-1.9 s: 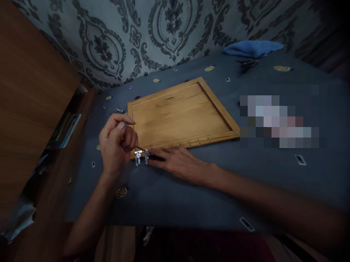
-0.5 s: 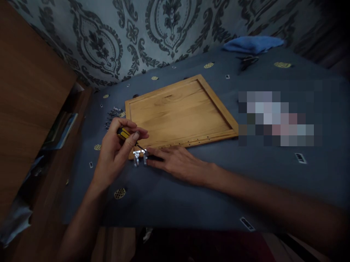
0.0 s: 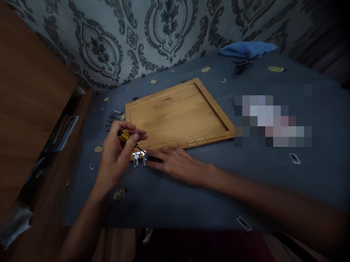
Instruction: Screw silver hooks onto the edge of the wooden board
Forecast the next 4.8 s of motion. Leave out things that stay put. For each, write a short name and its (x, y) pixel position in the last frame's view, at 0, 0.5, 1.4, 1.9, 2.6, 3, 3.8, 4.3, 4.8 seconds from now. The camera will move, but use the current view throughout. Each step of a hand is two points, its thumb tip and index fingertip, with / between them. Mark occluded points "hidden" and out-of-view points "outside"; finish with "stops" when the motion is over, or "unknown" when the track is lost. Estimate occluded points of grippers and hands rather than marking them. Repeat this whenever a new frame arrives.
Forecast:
yellow and black screwdriver: (132, 142) (122, 142) (129, 142) (126, 143) (101, 148) (99, 148) (101, 142) (133, 128) (139, 127)
left hand: (141, 132)/(135, 130) (122, 129)/(118, 127) (138, 132)/(130, 131) (131, 129)/(124, 130) (96, 134)/(92, 134) (95, 135)/(91, 136) (92, 135)/(90, 140) (128, 132)/(128, 133) (110, 127)/(109, 125)
right hand: (158, 164)/(144, 164) (159, 164)/(144, 165) (157, 164)/(144, 163) (159, 165)/(145, 163) (162, 162)/(146, 162) (160, 161)/(152, 161) (164, 158)/(154, 163) stops

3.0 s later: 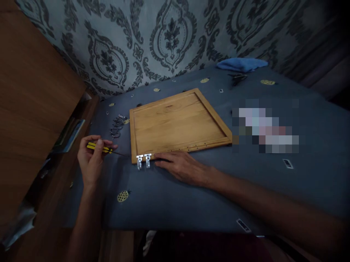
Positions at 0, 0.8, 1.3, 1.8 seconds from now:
yellow and black screwdriver: (106, 150) (107, 145) (137, 132) (142, 131)
left hand: (105, 137)/(99, 139) (100, 138)/(97, 143) (132, 136)/(133, 137) (115, 131)/(114, 129)

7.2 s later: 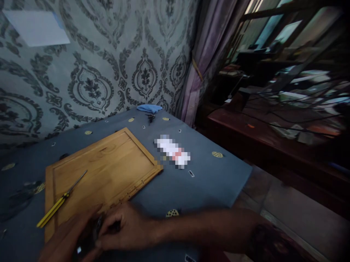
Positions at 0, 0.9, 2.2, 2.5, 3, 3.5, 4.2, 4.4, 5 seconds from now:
silver metal hook: (98, 226) (89, 228) (90, 231) stops
left hand: (99, 239)/(100, 210) (91, 239)/(94, 203) (78, 261)/(83, 211) (77, 257)/(83, 209) (86, 255)/(88, 208) (90, 244)/(92, 207) (90, 247)/(90, 206) stops
right hand: (92, 246)/(102, 242) (101, 227)/(95, 226) (101, 231)/(90, 235) (102, 233)/(90, 238) (103, 234)/(90, 239) (101, 235)/(90, 239) (102, 230)/(93, 234) (102, 230)/(92, 235) (101, 234)/(92, 236)

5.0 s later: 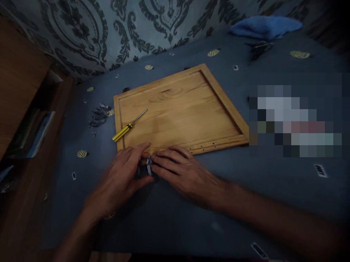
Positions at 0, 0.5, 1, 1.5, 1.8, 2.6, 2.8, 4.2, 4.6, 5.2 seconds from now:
left hand: (146, 174)/(150, 145) (148, 174)/(150, 146) (147, 173)/(151, 145) (142, 174)/(144, 140) (144, 174)/(148, 142) (147, 174)/(150, 144) (146, 174)/(150, 144) (148, 176)/(148, 145) (119, 143)/(120, 133) (119, 142)/(121, 134)

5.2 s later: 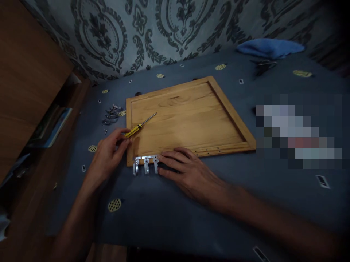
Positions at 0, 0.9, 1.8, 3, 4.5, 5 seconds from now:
left hand: (131, 138)/(132, 133) (150, 158)/(153, 161) (148, 159)/(152, 163) (156, 170)/(156, 155) (157, 172)/(156, 152) (156, 173)/(156, 150)

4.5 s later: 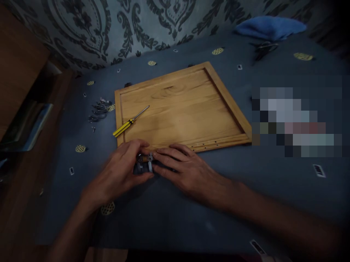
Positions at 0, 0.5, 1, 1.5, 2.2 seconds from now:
left hand: (151, 171)/(149, 149) (151, 172)/(149, 148) (144, 167)/(142, 138) (82, 127)/(81, 123) (78, 129)/(83, 125)

